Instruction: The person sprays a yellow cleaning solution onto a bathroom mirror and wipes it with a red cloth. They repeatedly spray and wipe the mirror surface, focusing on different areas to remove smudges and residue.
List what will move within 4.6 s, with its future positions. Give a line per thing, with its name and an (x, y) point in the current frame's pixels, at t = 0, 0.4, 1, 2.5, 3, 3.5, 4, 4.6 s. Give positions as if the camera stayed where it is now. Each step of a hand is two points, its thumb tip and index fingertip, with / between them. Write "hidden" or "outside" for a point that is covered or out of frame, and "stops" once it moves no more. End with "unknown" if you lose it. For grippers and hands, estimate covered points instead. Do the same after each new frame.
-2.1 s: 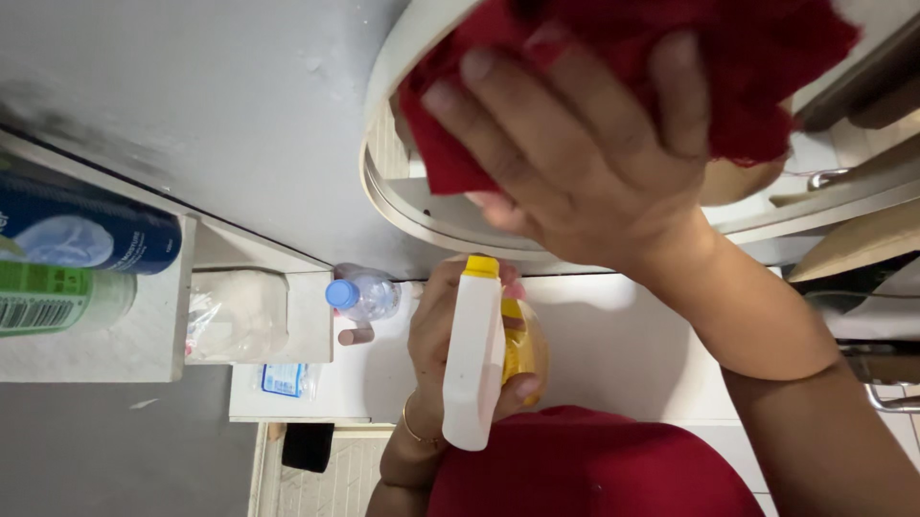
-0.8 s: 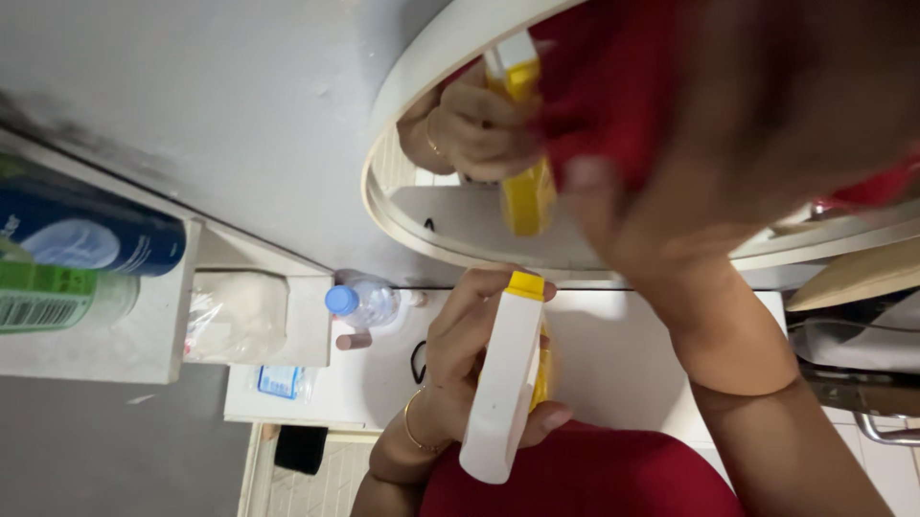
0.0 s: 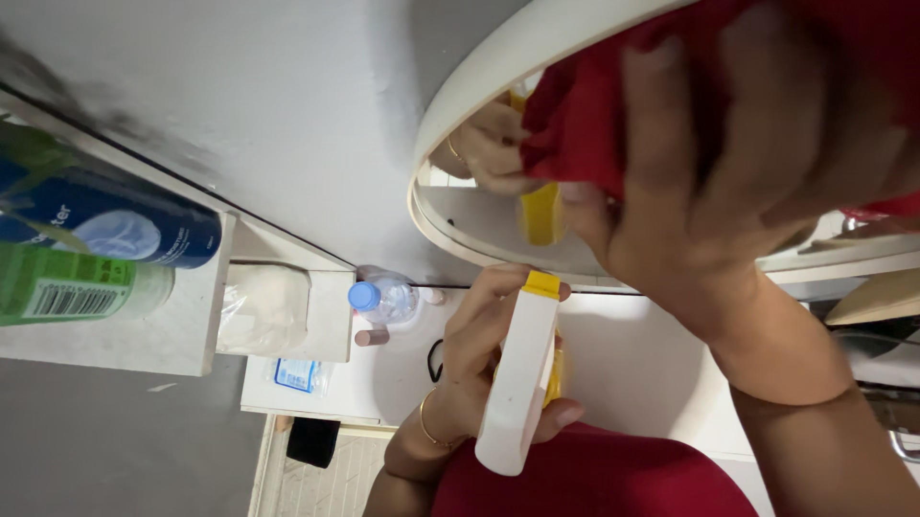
yellow spray bottle with white head: (528, 369) (529, 370) (517, 367) (525, 362) (541, 350) (552, 347) (561, 354) (576, 360)
red cloth: (712, 101) (639, 119) (758, 99) (746, 104) (758, 94) (885, 115) outside (887, 147)
left hand: (585, 412)/(551, 332) (587, 412)/(554, 324) (577, 405)/(544, 327) (582, 401)/(552, 330) (598, 390)/(565, 301) (608, 382)/(575, 279) (613, 388)/(583, 289) (628, 396)/(597, 288)
right hand: (605, 197)/(654, 54) (524, 221)/(482, 159) (650, 145)/(827, 24) (624, 149)/(739, 25) (593, 201)/(597, 76) (739, 167)/outside (790, 212)/outside (717, 171)/outside

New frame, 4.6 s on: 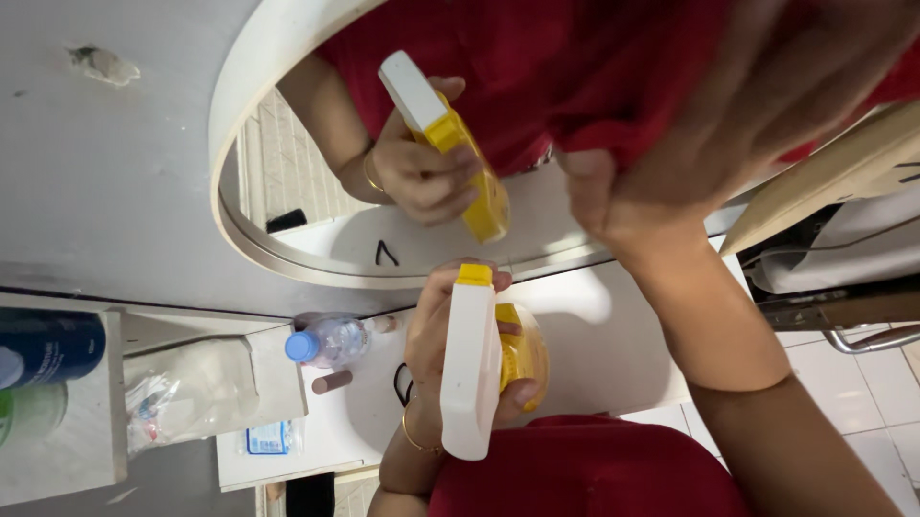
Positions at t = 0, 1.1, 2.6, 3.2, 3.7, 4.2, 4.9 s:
yellow spray bottle with white head: (487, 359) (463, 369) (476, 368) (490, 367) (502, 366) (509, 364) (501, 362)
red cloth: (704, 79) (623, 154) (675, 109) (713, 98) (632, 177) (700, 107) (729, 109)
left hand: (540, 382)/(496, 281) (521, 398)/(474, 302) (526, 388)/(482, 292) (543, 388)/(496, 288) (558, 387)/(511, 292) (564, 385)/(518, 287) (549, 385)/(506, 291)
right hand: (573, 139)/(767, 9) (521, 241)/(565, 159) (552, 185)/(617, 86) (585, 171)/(663, 38) (543, 218)/(621, 182) (575, 185)/(627, 59) (605, 175)/(728, 33)

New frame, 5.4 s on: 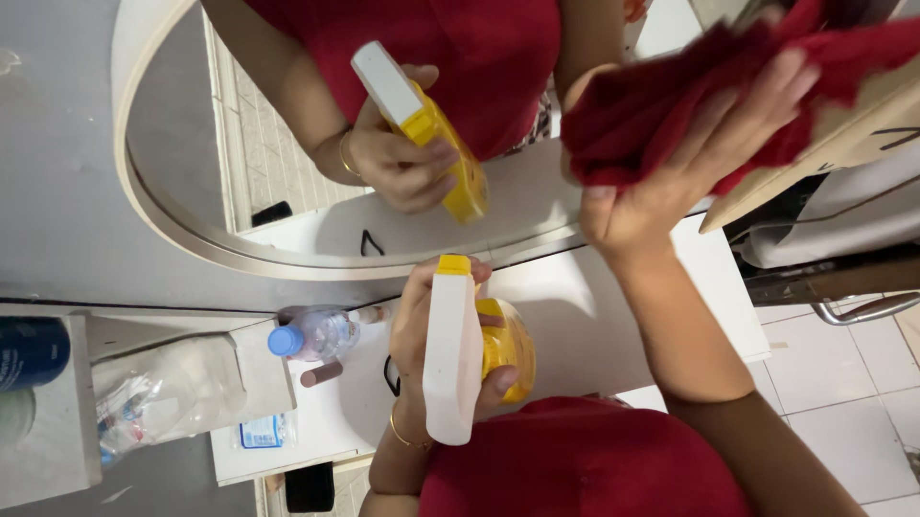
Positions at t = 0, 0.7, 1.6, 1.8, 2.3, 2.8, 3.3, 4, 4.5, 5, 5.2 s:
yellow spray bottle with white head: (471, 349) (488, 307) (486, 302) (485, 300) (491, 302) stops
red cloth: (719, 115) (786, 76) (766, 57) (744, 107) (767, 53) (757, 52) (775, 94) (738, 56) (752, 111) (729, 46) (725, 42)
left hand: (520, 369)/(476, 273) (535, 318)/(496, 239) (532, 310)/(491, 231) (530, 307)/(487, 230) (543, 312)/(498, 233) (545, 314)/(502, 232) (543, 309)/(500, 230) stops
right hand: (597, 185)/(730, 99) (648, 159)/(831, 48) (655, 144)/(831, 23) (624, 187)/(762, 99) (659, 135)/outside (658, 128)/outside (658, 171)/(839, 68) (646, 131)/outside (633, 184)/(778, 92) (632, 121)/outside (627, 117)/outside

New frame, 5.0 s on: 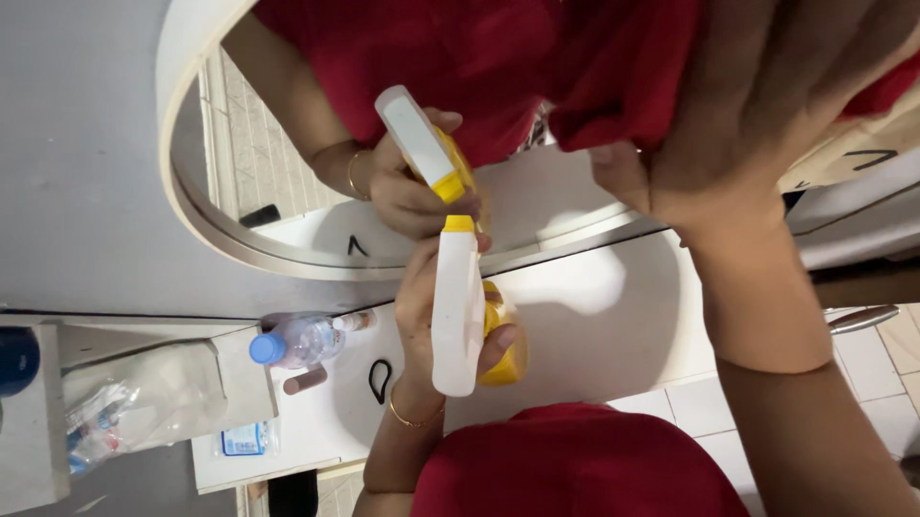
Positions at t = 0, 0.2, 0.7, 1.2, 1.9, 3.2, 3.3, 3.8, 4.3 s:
yellow spray bottle with white head: (471, 313) (468, 312) (456, 313) (458, 309) (410, 329) (330, 384) (323, 387) (326, 388) (326, 396)
red cloth: (704, 72) (701, 68) (724, 57) (609, 55) (611, 27) (472, 216) (483, 218) (455, 212) (474, 224)
left hand: (522, 326)/(482, 242) (517, 324)/(478, 243) (506, 327)/(476, 248) (510, 333)/(484, 247) (456, 342)/(424, 265) (357, 400)/(329, 304) (347, 408)/(321, 311) (357, 412)/(325, 288) (364, 434)/(364, 330)
right hand: (611, 141)/outside (606, 137)/outside (632, 135)/outside (541, 133)/outside (563, 92)/outside (461, 264)/(441, 248) (471, 269)/(449, 253) (419, 271)/(411, 262) (447, 277)/(430, 267)

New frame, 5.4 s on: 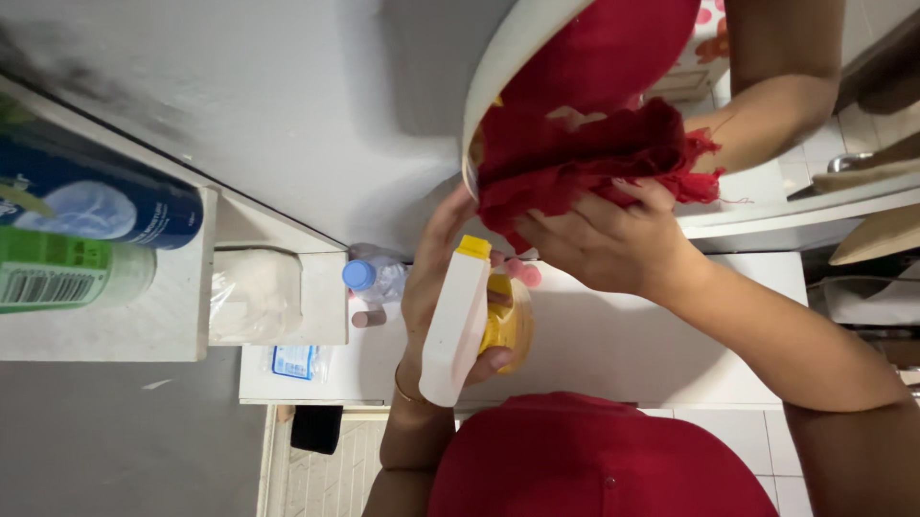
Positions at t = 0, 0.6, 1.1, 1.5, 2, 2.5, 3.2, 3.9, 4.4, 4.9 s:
yellow spray bottle with white head: (473, 322) (487, 304) (487, 275) (490, 274) (493, 274) (489, 271) (489, 274) (477, 286) (485, 286) (507, 289)
red cloth: (597, 187) (635, 116) (607, 141) (723, 44) (690, 75) (840, 17) (745, 21) outside outside (863, 207)
left hand: (516, 354)/(500, 249) (528, 322)/(496, 224) (527, 283)/(487, 205) (532, 279)/(486, 205) (540, 283)/(490, 201) (539, 276)/(484, 192) (532, 275)/(481, 194) (517, 285)/(457, 212) (523, 284)/(441, 211) (547, 297)/(453, 212)
right hand: (541, 237)/(519, 212) (545, 203)/(537, 175) (528, 214)/(510, 174) (591, 188)/(575, 130) (596, 175)/(581, 141) (665, 155)/(659, 89) (636, 153)/(644, 66) outside outside (756, 221)/(861, 190)

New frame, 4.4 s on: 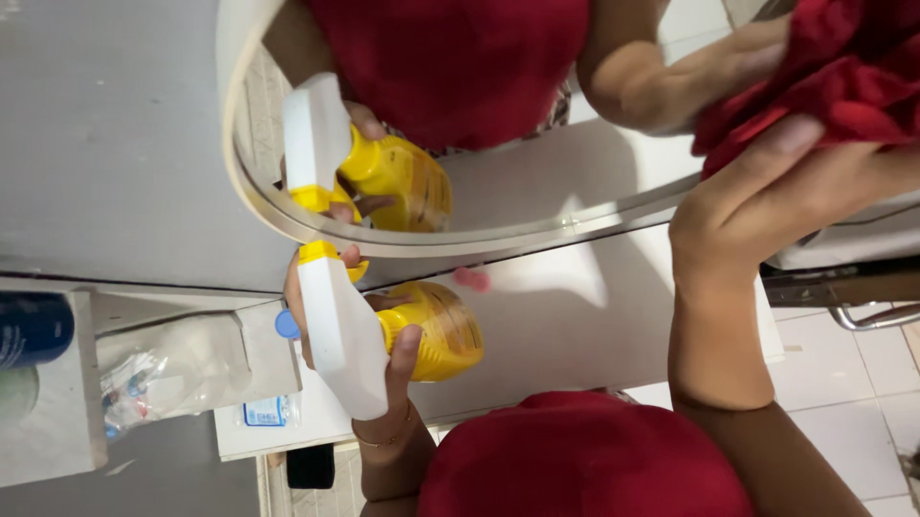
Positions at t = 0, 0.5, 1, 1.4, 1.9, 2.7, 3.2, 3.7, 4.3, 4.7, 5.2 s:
yellow spray bottle with white head: (384, 330) (406, 330) (548, 355) (494, 324) (482, 319) (465, 323) (443, 324) (435, 321) (442, 326) stops
red cloth: (827, 108) (761, 167) (736, 177) (776, 131) (657, 177) (608, 175) (709, 136) (591, 181) (701, 114) (575, 201) (756, 117)
left hand: (421, 322)/(325, 261) (446, 331)/(339, 260) (597, 370)/(569, 288) (549, 341)/(512, 287) (526, 335)/(496, 265) (505, 353)/(486, 288) (478, 346)/(447, 253) (470, 340)/(439, 253) (475, 338)/(438, 253) (469, 342)/(420, 249) (472, 338)/(436, 260)
right hand: (800, 125)/(881, 66) (664, 197)/(754, 150) (650, 206)/(743, 159) (677, 177)/(807, 110) (578, 232)/(579, 195) (549, 227)/(527, 205) (622, 197)/(705, 151) (529, 237)/(505, 208) (591, 204)/(690, 131) (508, 252)/(494, 225) (666, 180)/(806, 118)

